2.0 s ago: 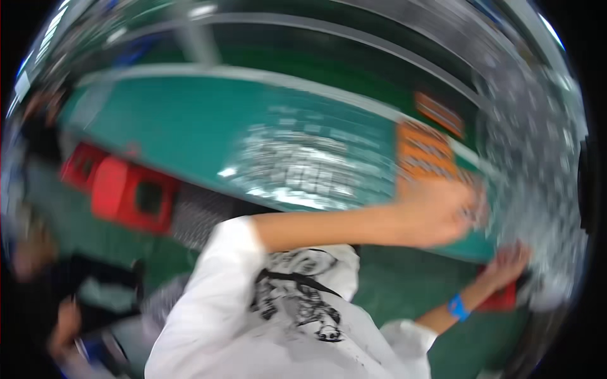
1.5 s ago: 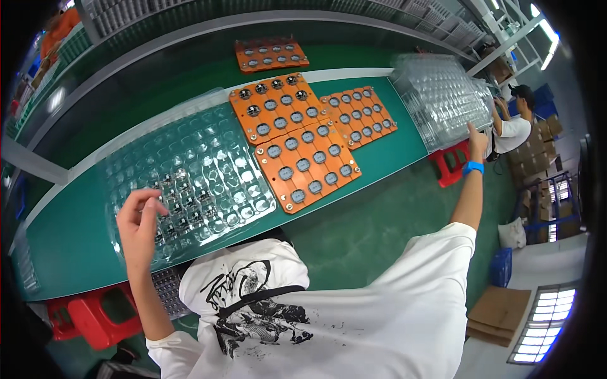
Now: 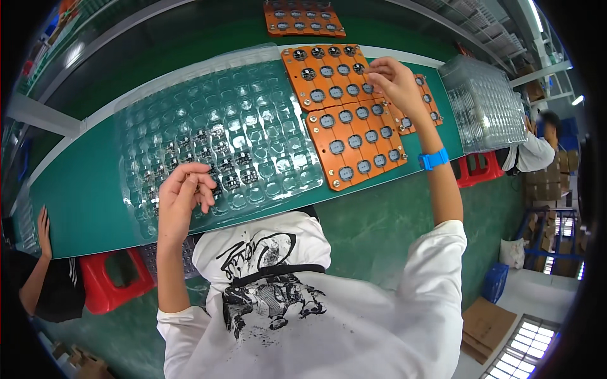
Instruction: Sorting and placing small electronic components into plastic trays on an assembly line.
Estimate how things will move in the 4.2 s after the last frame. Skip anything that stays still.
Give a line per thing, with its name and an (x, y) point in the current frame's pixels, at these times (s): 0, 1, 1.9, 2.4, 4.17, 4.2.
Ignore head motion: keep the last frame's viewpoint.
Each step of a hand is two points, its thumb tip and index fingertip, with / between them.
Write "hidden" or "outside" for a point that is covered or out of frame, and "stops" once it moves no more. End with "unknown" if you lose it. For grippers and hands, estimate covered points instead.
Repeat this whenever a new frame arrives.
small black electronic component: (366, 72) (346, 70) (348, 70) (349, 72) hidden hidden
left hand: (193, 174)/(207, 168) (189, 180)/(201, 163) (198, 186)/(203, 174) (199, 186)/(203, 170) (225, 180)/(226, 165) (226, 179)/(227, 165)
right hand: (372, 72)/(371, 66) (353, 71)/(350, 69) (360, 74)/(353, 69) (361, 72)/(354, 68) (370, 72)/(370, 71) (372, 72)/(372, 72)

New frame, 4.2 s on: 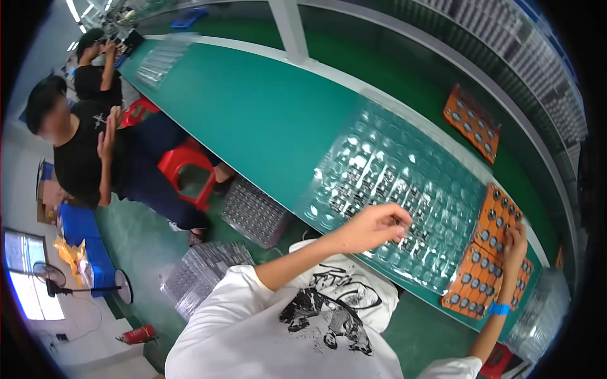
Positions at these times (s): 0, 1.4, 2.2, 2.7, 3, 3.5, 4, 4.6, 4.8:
small black electronic component: (425, 234) (425, 234) (425, 234) (425, 234) (420, 248) (455, 242) (483, 227) stops
left hand: (400, 233)/(409, 224) (407, 249)/(422, 230) (386, 201)/(402, 189) (405, 192)/(409, 185) stops
right hand: (511, 231)/(512, 231) (504, 220)/(504, 217) (461, 233)/(465, 223) (421, 243)/(423, 241) (414, 262)/(417, 261) (454, 254)/(455, 248) (487, 236)/(488, 229) (487, 234)/(487, 228) (506, 237)/(505, 230)

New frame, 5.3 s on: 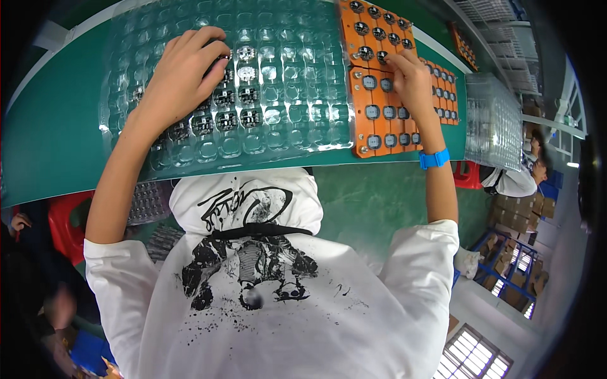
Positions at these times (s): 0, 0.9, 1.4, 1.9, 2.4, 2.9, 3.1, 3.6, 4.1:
small black electronic component: (249, 96) (249, 96) (257, 93) (404, 63) stops
small black electronic component: (250, 118) hidden hidden hidden hidden (418, 61) (411, 68) stops
right hand: (397, 63)/(391, 58) (266, 111)/(264, 103) (270, 105)/(273, 100) (417, 69)/(417, 64) (414, 73)/(408, 62) (423, 67)/(420, 60) (422, 74)/(419, 68) (420, 73)/(418, 68) (334, 69)/(330, 55)

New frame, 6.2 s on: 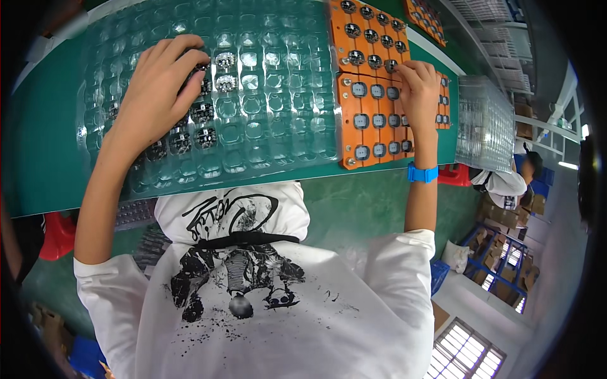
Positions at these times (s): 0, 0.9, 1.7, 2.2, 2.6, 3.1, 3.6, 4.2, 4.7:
right hand: (403, 75)/(400, 68) (396, 73)/(398, 70) (394, 74)/(396, 71) (396, 71)/(399, 69) (396, 71)/(399, 68) (395, 70)/(399, 68) (393, 71)/(394, 68) (394, 76)/(392, 68) (392, 69)/(393, 61)

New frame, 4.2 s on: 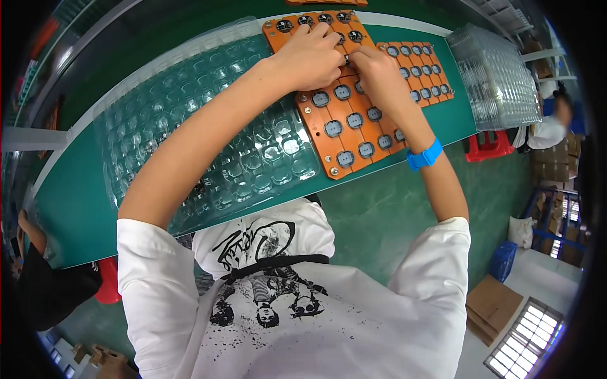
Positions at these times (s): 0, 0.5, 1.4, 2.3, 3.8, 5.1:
small black electronic component: hidden hidden hidden hidden (210, 138) (225, 90)
left hand: (331, 67)/(338, 58) (330, 67)/(337, 61) (330, 62)/(335, 60) (279, 36)/(293, 26) (206, 40)/(212, 29) (201, 47)/(205, 33)
right hand: (364, 68)/(357, 61) (359, 62)/(355, 54) (368, 79)/(365, 76) (373, 66)/(363, 56) (220, 142)/(219, 137) (249, 96)/(229, 89)

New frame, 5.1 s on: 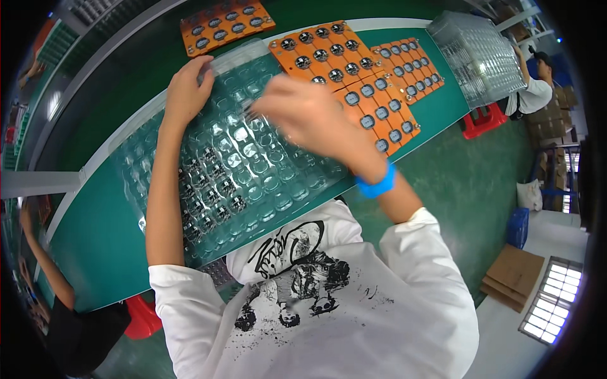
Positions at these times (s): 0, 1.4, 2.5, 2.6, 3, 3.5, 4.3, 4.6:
small black electronic component: (251, 111) (386, 50) (384, 51) (385, 52) (376, 56) (376, 56) (376, 56) hidden
small black electronic component: (226, 188) (226, 188) (226, 188) (226, 188) (226, 188) (226, 188) (225, 188) (370, 50)
left hand: (209, 72)/(210, 58) (200, 75)/(204, 58) (202, 75)/(206, 57) (203, 74)/(207, 56) (210, 67)/(212, 51) (218, 61)/(221, 48) (210, 67)/(213, 54) (200, 74)/(206, 56)
right hand: (274, 114)/(257, 109) (402, 54)/(391, 48) (396, 52)/(391, 46) (395, 55)/(391, 50) (398, 48)/(393, 33) (256, 210)/(258, 203) (247, 191)/(247, 188) (384, 55)/(374, 47)

